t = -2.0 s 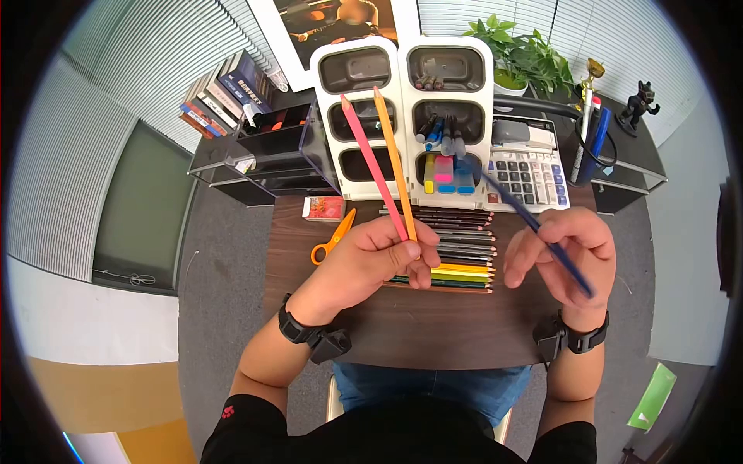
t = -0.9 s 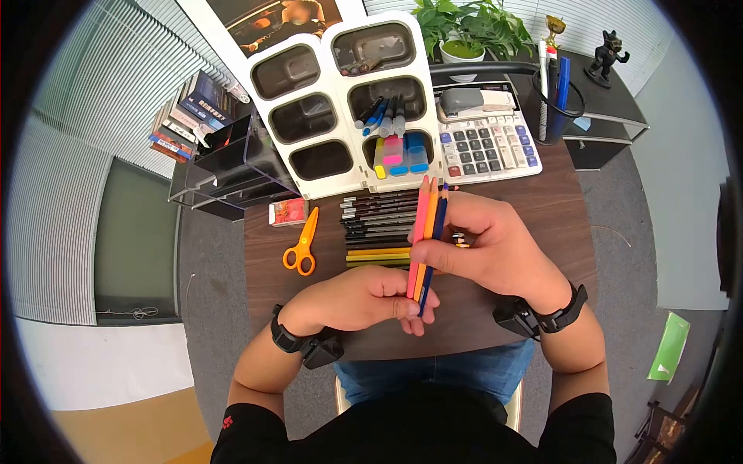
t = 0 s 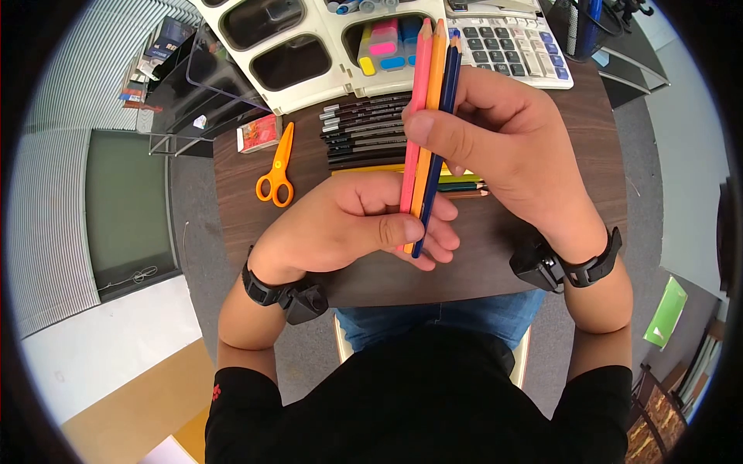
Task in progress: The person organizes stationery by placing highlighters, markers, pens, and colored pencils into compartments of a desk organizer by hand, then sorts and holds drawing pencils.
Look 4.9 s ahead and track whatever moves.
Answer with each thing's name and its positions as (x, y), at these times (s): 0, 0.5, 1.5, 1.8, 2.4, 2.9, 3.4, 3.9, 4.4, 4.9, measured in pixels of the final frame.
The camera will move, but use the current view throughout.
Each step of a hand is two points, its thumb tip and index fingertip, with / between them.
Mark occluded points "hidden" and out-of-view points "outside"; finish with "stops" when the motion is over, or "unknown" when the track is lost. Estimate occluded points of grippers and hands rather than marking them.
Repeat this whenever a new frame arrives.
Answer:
pink and orange colored pencils: (423, 133) (420, 134) (278, 84) (295, 83) (302, 78) (379, 107) (403, 122) (401, 124) (427, 130) (247, 90)
navy blue colored pencil: (437, 145) (434, 144) (295, 84) (314, 79) (321, 76) (397, 112) (415, 131) (416, 130) (446, 137) (260, 86)
brown colored pencil: (461, 194) (461, 194) (461, 194) (396, 199) (395, 215) (445, 126) (428, 134) (428, 130) (458, 138) (269, 81)
left hand: (422, 228)/(447, 209) (426, 225)/(448, 211) (311, 126)/(345, 99) (334, 140)/(369, 113) (341, 138)/(369, 114) (384, 173)/(404, 155) (409, 193)/(436, 175) (418, 189)/(437, 169) (436, 216)/(458, 195) (275, 118)/(318, 90)
right hand: (417, 132)/(415, 123) (416, 125)/(413, 121) (438, 193)/(447, 181) (447, 199)/(450, 196) (448, 199)/(450, 195) (477, 98)/(471, 38) (412, 135)/(410, 142) (413, 126)/(416, 138) (411, 135)/(419, 159) (426, 191)/(438, 177)

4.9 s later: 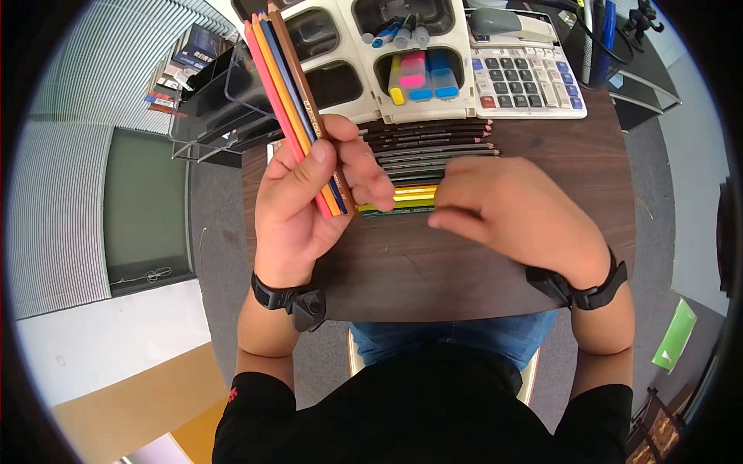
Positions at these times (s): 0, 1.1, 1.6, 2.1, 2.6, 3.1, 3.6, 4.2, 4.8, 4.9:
pink and orange colored pencils: (291, 116) (356, 104) (395, 132) (372, 130) (330, 119) (322, 119) (380, 136) (397, 146) (452, 173) (451, 172)
navy blue colored pencil: (303, 114) (373, 108) (415, 139) (388, 132) (344, 117) (337, 117) (397, 137) (411, 150) (468, 181) (467, 181)
brown colored pencil: (311, 109) (384, 104) (433, 135) (399, 130) (355, 113) (348, 115) (408, 136) (422, 150) (478, 186) (479, 181)
dark green colored pencil: (412, 210) (427, 187) (465, 169) (412, 136) (369, 113) (364, 114) (423, 142) (438, 155) (470, 214) (472, 211)
lime green colored pencil: (412, 204) (412, 204) (412, 204) (412, 204) (418, 252) (539, 113) (523, 165) (506, 159) (502, 183) (500, 183)
left hand: (317, 145)/(356, 122) (381, 159)/(399, 146) (409, 201)/(422, 190) (405, 192)/(431, 176) (361, 154)/(395, 132) (352, 164)/(389, 139) (407, 191)/(435, 175) (418, 201)/(446, 187) (448, 257)/(472, 244) (451, 258)/(476, 243)
right hand: (448, 218)/(459, 205) (466, 187)/(476, 181) (477, 149)/(474, 124) (454, 161)/(465, 167) (454, 261)/(450, 254) (528, 105)/(503, 68) (483, 121)/(448, 145) (443, 169)/(452, 160) (431, 186)/(430, 198) (432, 184)/(434, 200)

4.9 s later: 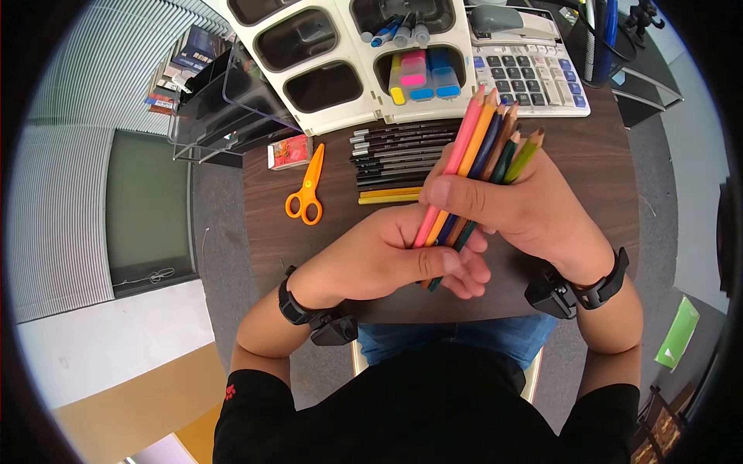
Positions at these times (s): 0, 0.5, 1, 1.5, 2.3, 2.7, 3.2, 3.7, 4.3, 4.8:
pink and orange colored pencils: (454, 174) (370, 121) (399, 133) (406, 142) (433, 158) (290, 110) (317, 106) (338, 104) (399, 135) (411, 142)
navy blue colored pencil: (470, 183) (390, 124) (415, 138) (427, 146) (447, 167) (304, 111) (332, 107) (355, 105) (415, 141) (427, 146)
brown colored pencil: (482, 183) (401, 123) (425, 138) (438, 147) (460, 165) (311, 102) (341, 101) (365, 101) (425, 138) (437, 146)
dark green colored pencil: (475, 213) (412, 143) (433, 159) (444, 173) (465, 185) (328, 112) (354, 113) (374, 116) (430, 156) (439, 166)
lime green colored pencil: (504, 186) (518, 133) (470, 156) (461, 175) (474, 187) (336, 107) (363, 107) (386, 108) (439, 154) (450, 166)
lemon yellow colored pencil: (401, 198) (401, 198) (401, 198) (401, 198) (401, 198) (401, 198) (438, 205) (436, 182) (477, 156) (464, 168)
left hand: (454, 261)/(479, 246) (425, 211)/(446, 195) (440, 221)/(464, 204) (441, 242)/(467, 220) (452, 265)/(473, 231) (356, 175)/(378, 141) unknown
right hand: (434, 187)/(436, 203) (521, 94)/(472, 97) (467, 142)/(455, 128) (452, 168)/(447, 159) (446, 175)/(437, 175) (462, 197)/(464, 187) (481, 198)/(477, 196) (482, 178)/(477, 148) (466, 151)/(454, 145) (454, 161)/(448, 154)

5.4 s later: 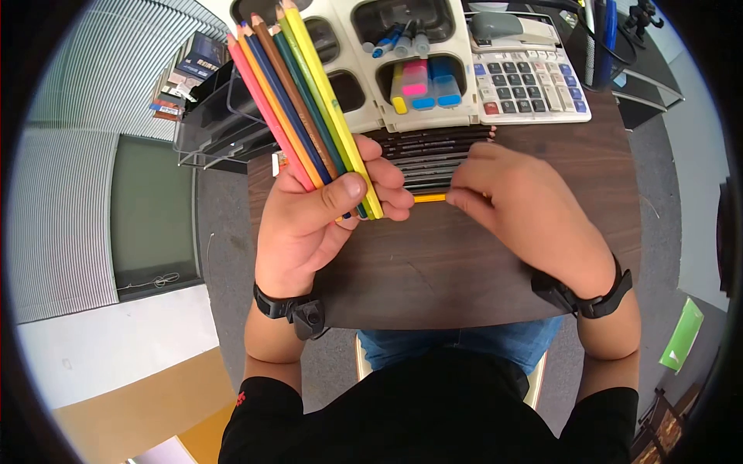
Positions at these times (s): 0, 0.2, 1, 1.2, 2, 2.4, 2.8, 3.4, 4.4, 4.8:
pink and orange colored pencils: (283, 122) (285, 118) (309, 109) (343, 118) (435, 177) (442, 173) (449, 178) (312, 184) (312, 124) (313, 122)
navy blue colored pencil: (295, 121) (298, 118) (328, 110) (361, 118) (451, 183) (456, 179) (462, 183) (324, 186) (324, 121) (323, 120)
brown colored pencil: (303, 111) (308, 111) (340, 102) (372, 115) (462, 181) (465, 179) (471, 183) (330, 184) (329, 118) (328, 117)
dark green colored pencil: (320, 121) (323, 122) (352, 113) (382, 128) (465, 196) (470, 192) (474, 200) (336, 190) (337, 117) (336, 116)
lime green colored pencil: (330, 111) (331, 112) (362, 101) (392, 124) (474, 199) (474, 196) (479, 202) (341, 185) (342, 114) (341, 113)
lemon yellow colored pencil: (336, 109) (338, 110) (374, 100) (404, 122) (484, 204) (482, 200) (487, 209) (343, 186) (348, 112) (347, 111)
golden yellow colored pencil: (430, 198) (430, 198) (462, 185) (477, 164) (491, 211) (492, 205) (494, 212) (350, 185) (355, 110) (354, 109)
left hand: (356, 178)/(374, 141) (352, 174)/(373, 139) (381, 175)/(386, 144) (403, 199)/(415, 169) (448, 268)/(465, 244) (455, 263)/(472, 240) (457, 283)/(468, 259) (340, 240)/(361, 219) (267, 112)/(339, 105) (271, 118)/(343, 116)
right hand: (458, 193)/(470, 187) (461, 212)/(470, 205) (492, 185)/(486, 166) (502, 131)/(497, 128) (448, 202)/(429, 174) (445, 175)/(438, 160) (448, 178)/(440, 161) (487, 174)/(425, 150) (471, 190)/(423, 177) (464, 187)/(427, 181)

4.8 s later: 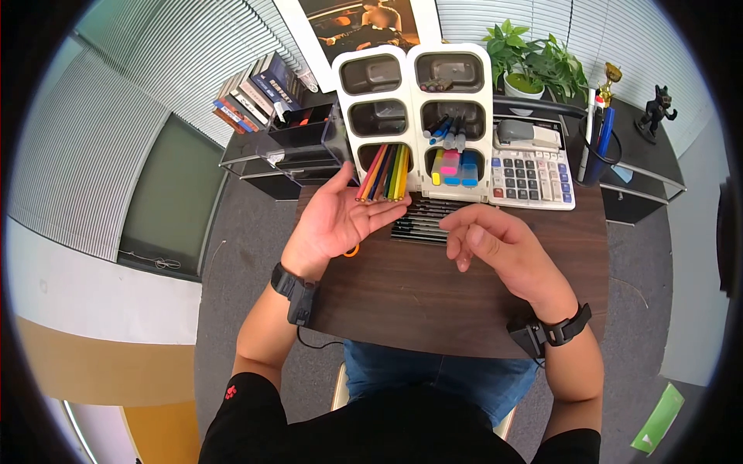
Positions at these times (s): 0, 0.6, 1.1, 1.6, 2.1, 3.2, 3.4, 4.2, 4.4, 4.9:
dark brown colored pencil: (430, 241) (430, 241) (430, 241) (444, 280) (438, 284) (375, 178) (385, 174) stops
bunch of gray and black drawing pencils: (427, 229) (427, 229) (427, 229) (427, 229) (427, 229) (427, 229) (427, 229) (438, 245) (439, 254) (451, 271)
left hand: (348, 161)/(396, 176) (439, 366)/(437, 362) (436, 325)/(427, 325) (417, 292)/(420, 277) (394, 276)/(393, 261) (352, 201)/(346, 197) (371, 199)/(367, 193) (406, 348)/(412, 336) (418, 290)/(421, 265) (427, 289)/(429, 274)
right hand: (466, 232)/(446, 228) (475, 252)/(479, 246) (477, 258)/(482, 251) (473, 276)/(480, 264) (482, 251)/(483, 250) unknown

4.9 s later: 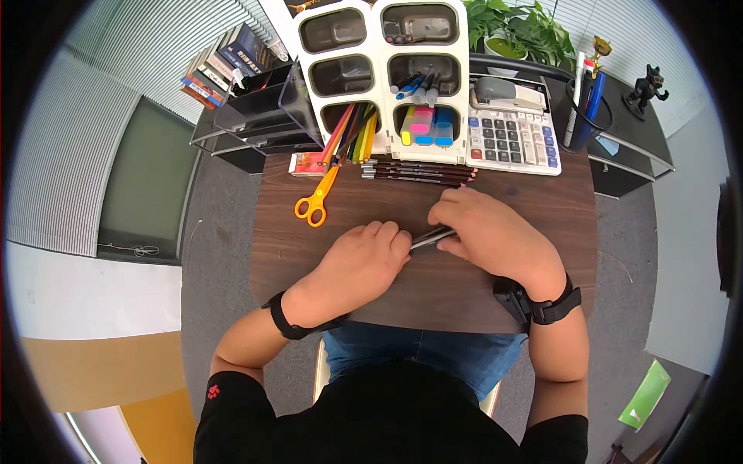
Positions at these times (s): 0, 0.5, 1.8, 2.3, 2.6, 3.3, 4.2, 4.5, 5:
bunch of gray and black drawing pencils: (425, 239) (408, 228) (463, 223) (478, 198) (388, 170) (331, 103) (341, 93) (340, 105) (409, 217)
left hand: (400, 259)/(401, 243) (385, 250)/(387, 235) (447, 238)/(456, 223) (445, 255)/(453, 249) (375, 255)/(392, 241) (294, 99)/(333, 104) (317, 86)/(349, 93) (321, 118)/(343, 120) (386, 279)/(395, 271)
right hand: (447, 242)/(447, 226) (470, 160)/(472, 164) (427, 214)/(427, 199) (455, 173)/(452, 180) (528, 172)/(462, 148) (481, 187)/(446, 173) (450, 202)/(436, 191) (444, 206)/(433, 195) (402, 270)/(388, 214)

